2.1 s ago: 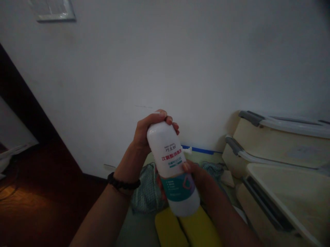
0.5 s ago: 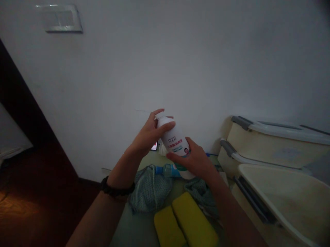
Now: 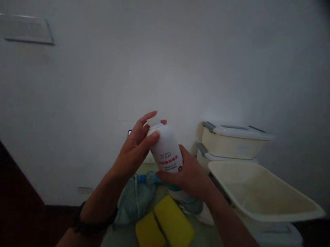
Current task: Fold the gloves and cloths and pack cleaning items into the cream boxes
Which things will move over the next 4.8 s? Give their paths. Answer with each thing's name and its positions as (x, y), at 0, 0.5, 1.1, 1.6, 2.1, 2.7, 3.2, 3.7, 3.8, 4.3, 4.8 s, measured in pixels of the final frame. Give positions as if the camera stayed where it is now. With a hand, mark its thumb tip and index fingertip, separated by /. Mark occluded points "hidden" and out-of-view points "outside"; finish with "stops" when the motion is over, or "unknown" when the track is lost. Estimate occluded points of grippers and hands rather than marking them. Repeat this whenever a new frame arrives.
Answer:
white disinfectant bottle with teal label: (170, 158) (222, 151) (245, 160) (248, 174) (204, 191) (199, 188) (198, 190) (202, 191) (205, 193) (243, 194) (243, 194)
cream storage box with grey latches: (255, 196) (255, 196) (250, 203) (220, 204) (214, 209) (214, 212) (212, 207) (209, 206) (211, 206) (243, 197) (252, 207)
left hand: (160, 134)/(156, 116) (189, 150)/(186, 145) (227, 179)/(214, 173) (186, 181)/(181, 169) (176, 187)/(170, 174) (177, 191)/(170, 177) (175, 188)/(169, 175) (175, 185)/(169, 171) (177, 185)/(172, 171) (209, 177)/(201, 167) (204, 172)/(203, 176)
right hand: (157, 176)/(168, 158) (212, 164)/(218, 149) (234, 166)/(239, 159) (236, 184)/(232, 165) (215, 214)/(203, 185) (206, 207)/(194, 176) (200, 214)/(192, 180) (208, 188)/(207, 174) (212, 181)/(210, 175) (238, 167)/(240, 172) (238, 166)/(236, 171)

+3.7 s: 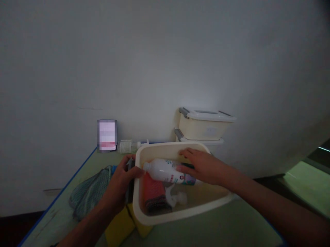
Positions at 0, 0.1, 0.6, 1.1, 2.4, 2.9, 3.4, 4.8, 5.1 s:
white disinfectant bottle with teal label: (173, 172) (175, 173) (206, 169) stops
cream storage box with grey latches: (179, 184) (182, 184) (211, 171) (216, 177) stops
clear pump bottle: (129, 146) (129, 146) (129, 146) (129, 146) (134, 145) (135, 145) (137, 138) (148, 172) (148, 172)
yellow sponge with green backing: (141, 223) (141, 223) (141, 223) (141, 223) (155, 198) (141, 205) (143, 207) stops
left hand: (144, 171)/(140, 159) (146, 170)/(144, 158) (179, 158)/(173, 150) (176, 155)/(176, 159) (132, 151)/(136, 141) (130, 151)/(134, 139) (138, 146)/(134, 131) (152, 146)/(148, 149) (153, 146)/(148, 149)
right hand: (178, 168)/(179, 157) (182, 162)/(182, 157) (205, 147)/(208, 151) (205, 146)/(204, 151) (156, 174)/(152, 173) (137, 193)/(143, 175) (146, 178)/(149, 164) (147, 193)/(142, 179) (144, 192)/(145, 172)

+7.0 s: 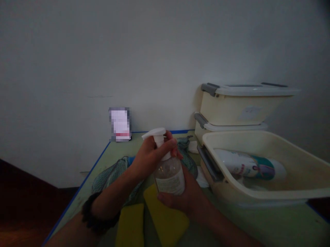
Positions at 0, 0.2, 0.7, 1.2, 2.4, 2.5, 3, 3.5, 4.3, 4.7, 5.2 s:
clear pump bottle: (168, 172) (169, 169) (168, 167) (169, 173) (168, 171) (169, 171) (169, 174) (170, 167) (173, 154) (169, 154) (150, 156)
left hand: (178, 142)/(175, 144) (173, 137)/(170, 129) (162, 125)/(166, 125) (153, 127)/(167, 125) (162, 141)/(167, 136) (165, 155)/(169, 137) (157, 133)/(168, 134) (167, 157)/(170, 146) (165, 158)/(172, 145) (167, 163)/(171, 148) (148, 168)/(159, 149)
right hand: (159, 200)/(163, 161) (161, 195)/(165, 161) (175, 173)/(167, 161) (183, 170)/(162, 173) (164, 185)/(169, 162) (164, 185)/(169, 161) (166, 187)/(167, 164) (163, 183)/(176, 158) unknown

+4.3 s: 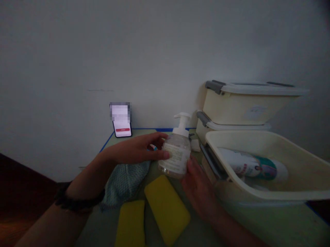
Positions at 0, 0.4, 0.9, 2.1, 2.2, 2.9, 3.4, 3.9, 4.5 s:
cream storage box with grey latches: (263, 172) (263, 172) (263, 172) (263, 172) (263, 172) (263, 172) (264, 173) (225, 190) (187, 188)
clear pump bottle: (175, 151) (172, 150) (151, 152) (161, 145) (161, 134) (263, 132) (256, 141) (235, 149) (169, 192)
left hand: (168, 155)/(174, 142) (170, 159)/(173, 145) (150, 164)/(161, 146) (152, 122)/(160, 114) (157, 115)/(157, 110) (225, 135)/(212, 133) (218, 147)/(213, 141) (160, 150)/(157, 140) (139, 157)/(134, 151)

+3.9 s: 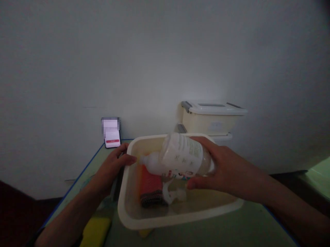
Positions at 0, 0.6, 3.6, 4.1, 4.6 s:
cream storage box with grey latches: (178, 185) (152, 187) (142, 176) stops
clear pump bottle: (189, 156) (144, 193) (131, 175) stops
white box lid with grey handle: (220, 195) (220, 195) (218, 177) (229, 170) (166, 149)
left hand: (137, 159)/(137, 151) (122, 165)/(118, 161) (125, 145)/(120, 152) (125, 145)/(119, 153) (120, 142)/(126, 148)
right hand: (187, 186)/(183, 143) (144, 219)/(144, 174) (217, 175)/(209, 172) (230, 168)/(225, 164) (170, 143)/(164, 138)

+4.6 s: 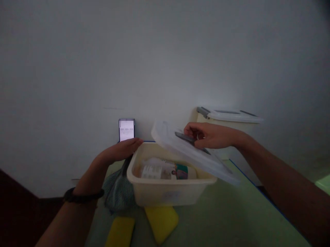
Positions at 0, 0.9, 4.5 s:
cream storage box with grey latches: (170, 177) (172, 187) (166, 190)
white box lid with grey handle: (193, 151) (172, 160) (169, 161)
left hand: (145, 142)/(146, 148) (147, 141)/(147, 149) (147, 150)/(148, 142)
right hand: (196, 145)/(189, 140) (175, 156)/(161, 152) (203, 152)/(192, 155)

